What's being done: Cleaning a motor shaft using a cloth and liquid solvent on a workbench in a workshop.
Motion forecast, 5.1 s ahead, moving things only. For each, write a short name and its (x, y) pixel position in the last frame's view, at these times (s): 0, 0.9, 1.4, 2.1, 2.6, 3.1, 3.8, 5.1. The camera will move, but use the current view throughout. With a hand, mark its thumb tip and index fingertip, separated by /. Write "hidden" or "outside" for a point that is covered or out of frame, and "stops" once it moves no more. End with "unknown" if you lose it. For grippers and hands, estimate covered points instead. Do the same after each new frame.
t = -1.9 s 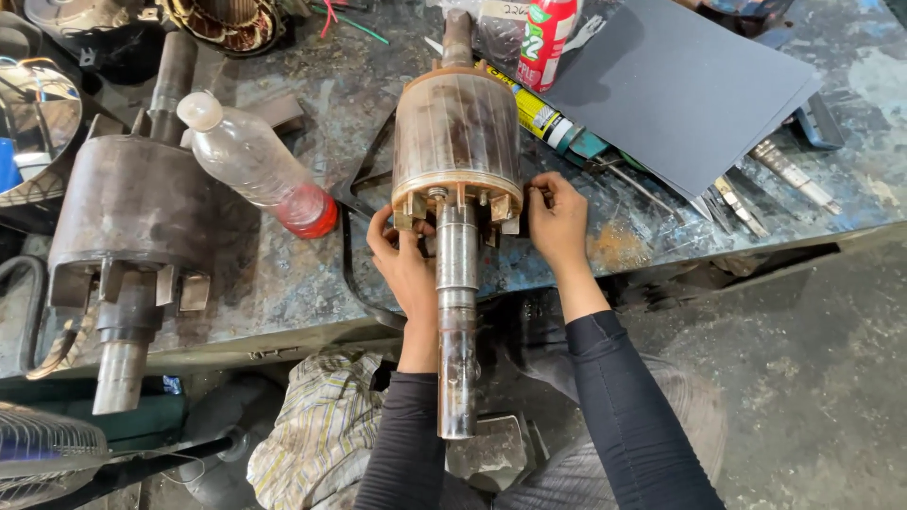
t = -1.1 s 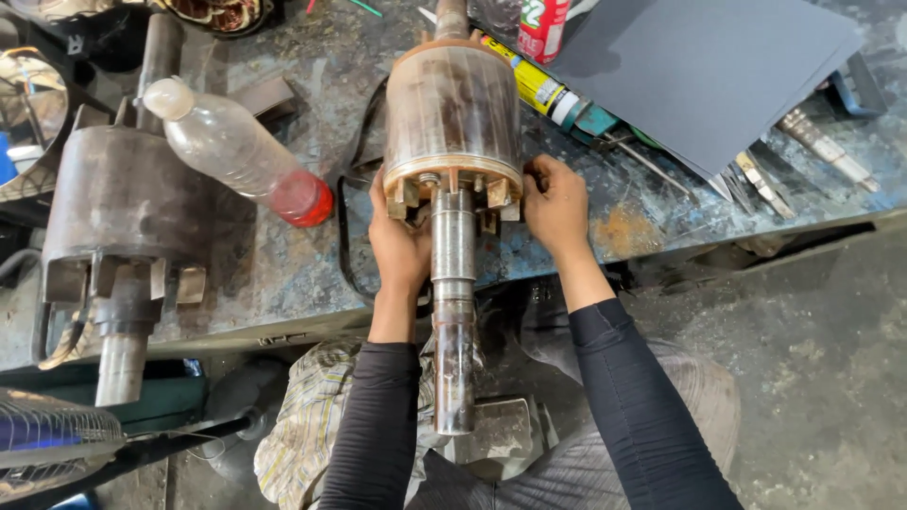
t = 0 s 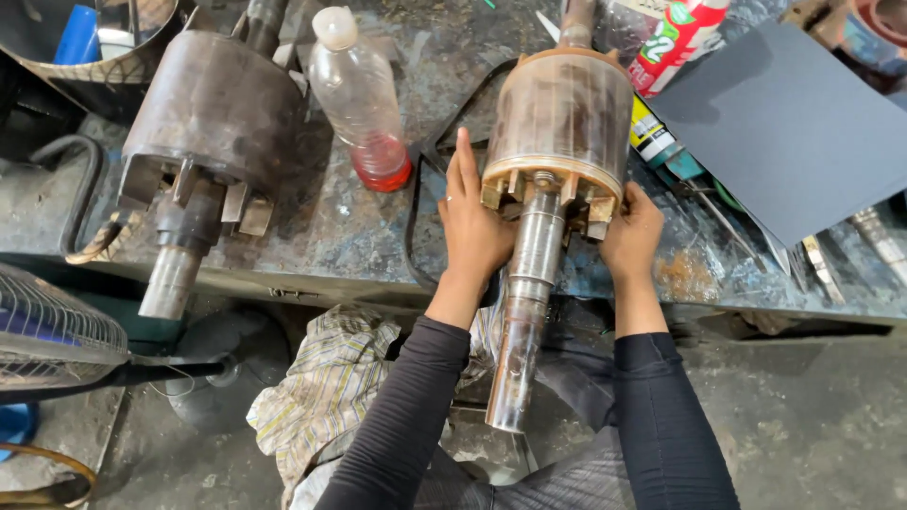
small stained cleaning rag: (503, 262) (498, 282) (499, 300) (487, 285) (500, 217) (508, 213) (503, 214) (516, 213)
left hand: (534, 207)/(458, 133) (516, 213)/(483, 151) (530, 216)/(444, 146) (506, 196)/(482, 154) (521, 213)/(450, 141) (534, 202)/(465, 154) (512, 208)/(470, 162) (522, 183)/(487, 150)

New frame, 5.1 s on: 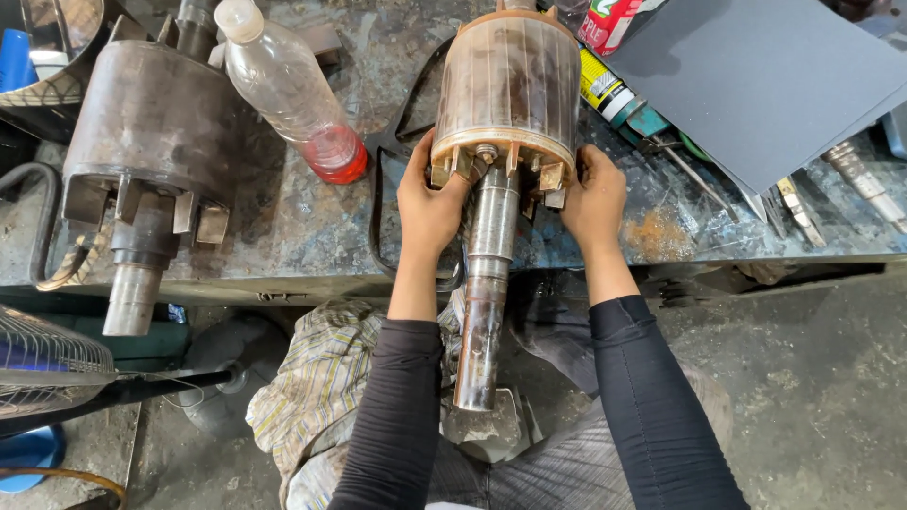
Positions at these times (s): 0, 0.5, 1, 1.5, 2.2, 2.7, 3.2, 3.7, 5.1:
motor rotor with copper-coloured rim and steel shaft: (505, 129) (504, 129) (501, 126) (502, 124) (495, 130) (463, 123) (498, 129) (499, 129) (506, 132)
small stained cleaning rag: (472, 191) (465, 200) (460, 194) (450, 193) (449, 254) (468, 292) (452, 243) (457, 197) (456, 268)
left hand: (473, 159)/(435, 130) (459, 178)/(428, 137) (485, 185)/(425, 131) (464, 182)/(419, 129) (454, 185)/(393, 116) (431, 185)/(387, 123) (463, 179)/(428, 122) (479, 194)/(412, 119) (474, 164)/(453, 94)

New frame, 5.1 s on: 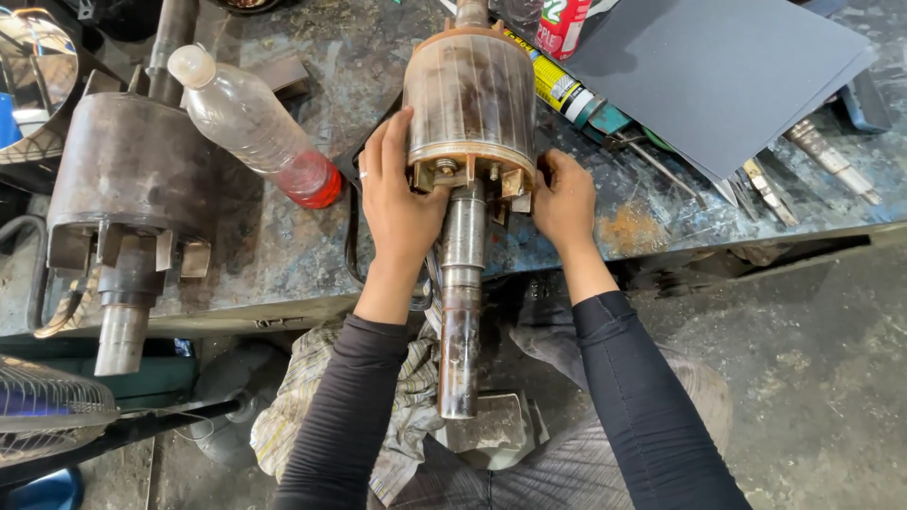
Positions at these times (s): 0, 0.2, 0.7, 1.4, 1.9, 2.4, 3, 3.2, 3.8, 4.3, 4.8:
motor rotor with copper-coloured rim and steel shaft: (469, 140) (462, 140) (446, 140) (453, 141) (440, 133) (456, 137) (439, 137) (450, 137) (472, 139) stops
small stained cleaning rag: (431, 276) (427, 278) (417, 265) (424, 251) (407, 205) (425, 255) (412, 218) (415, 235) (442, 246) (439, 286) (438, 278)
left hand: (440, 174)/(406, 110) (431, 174)/(368, 114) (415, 189)/(376, 139) (410, 183)/(377, 141) (416, 206)/(368, 143) (423, 183)/(375, 135) (428, 197)/(343, 145) (414, 199)/(355, 134) (459, 181)/(393, 116) (471, 174)/(418, 96) (473, 175)/(461, 90)

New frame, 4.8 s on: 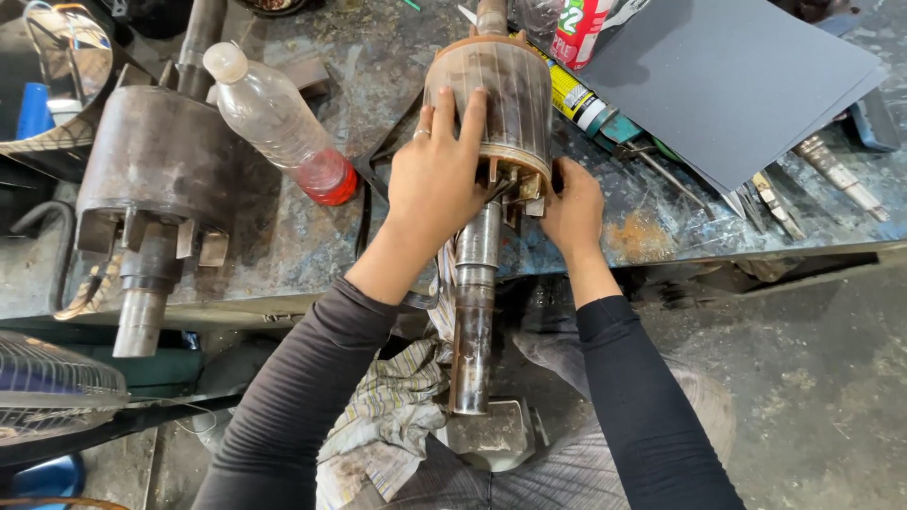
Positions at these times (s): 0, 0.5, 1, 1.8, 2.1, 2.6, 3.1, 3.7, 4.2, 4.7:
small stained cleaning rag: (446, 276) (441, 266) (444, 264) (445, 279) (444, 273) (442, 317) (440, 326) (438, 330) (433, 308) (433, 290)
left hand: (484, 177)/(476, 94) (447, 175)/(484, 105) (467, 188)/(469, 105) (470, 153)/(497, 104) (482, 180)/(499, 111) (499, 145)/(517, 105) (511, 142)/(521, 102) (514, 137)/(524, 105) (477, 161)/(511, 129) (457, 185)/(394, 109)
right hand: (543, 178)/(543, 184) (544, 174)/(546, 183) (539, 173)/(549, 162) (540, 173)/(545, 186) (541, 174)/(543, 182) stops

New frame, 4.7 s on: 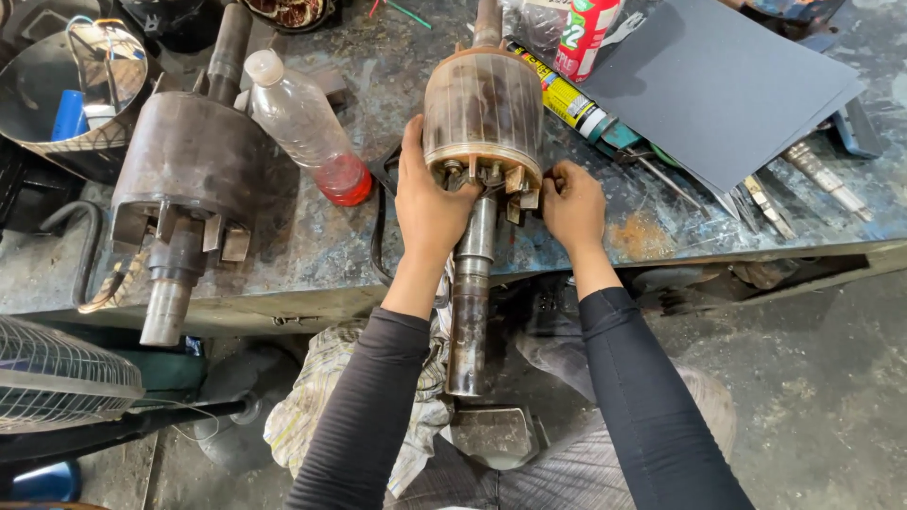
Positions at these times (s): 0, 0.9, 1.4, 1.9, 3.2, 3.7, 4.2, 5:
small stained cleaning rag: (446, 283) (443, 269) (430, 221) (397, 293) (501, 372) (526, 368) (507, 361) (474, 349)
clear plastic bottle of red solvent: (306, 127) (306, 127) (306, 127) (306, 127) (635, 407) (617, 425) (602, 418) (324, 135)
left hand: (470, 184)/(414, 112) (434, 191)/(421, 126) (408, 220)/(413, 200) (396, 283)/(402, 268) (502, 331)/(520, 352) (533, 359)/(543, 337) (524, 364)/(536, 351) (480, 339)/(480, 335)
right hand: (547, 183)/(549, 182) (550, 184)/(549, 180) (551, 181)/(549, 178) (593, 144)/(589, 149) (594, 428)/(617, 342) (576, 445)/(580, 368) (568, 439)/(569, 367) (322, 121)/(323, 12)

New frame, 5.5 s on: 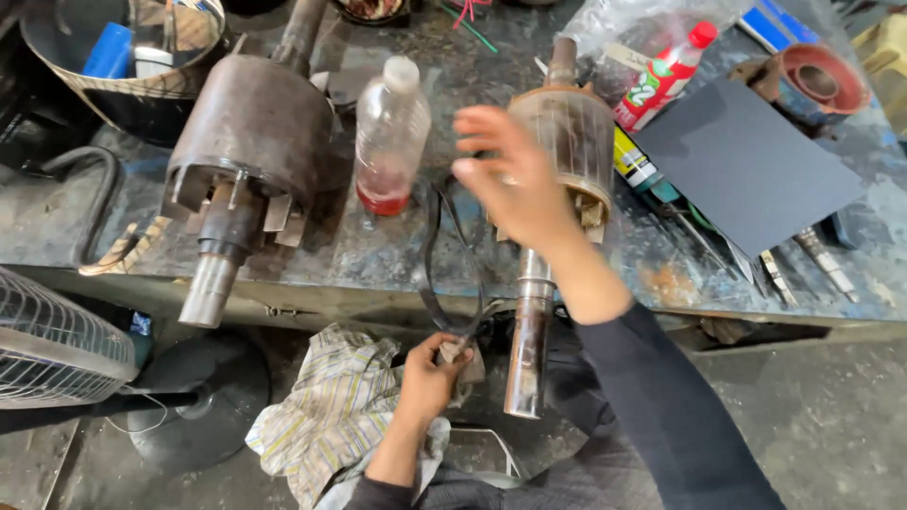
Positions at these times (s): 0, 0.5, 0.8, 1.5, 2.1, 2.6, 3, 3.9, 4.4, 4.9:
small stained cleaning rag: (461, 364) (496, 281) (504, 228) (511, 229) (510, 219) (511, 222) (516, 240) (498, 224) (496, 317) (554, 399)
left hand: (469, 350)/(462, 352) (518, 279)/(505, 261) (509, 228)/(498, 218) (504, 243)/(493, 221) (513, 202)/(488, 172) (516, 211)/(494, 171) (518, 196)/(513, 159) (517, 218)/(477, 175) (512, 290)/(512, 286) (549, 394)/(554, 369)
right hand: (458, 162)/(459, 116) (660, 261)/(664, 255) (662, 258)/(658, 252) (658, 259)/(659, 254) (660, 259)/(660, 254) (660, 261)/(659, 254) (661, 261)/(660, 255) (661, 263)/(661, 257) (657, 265)/(658, 258) (561, 404)/(551, 385)

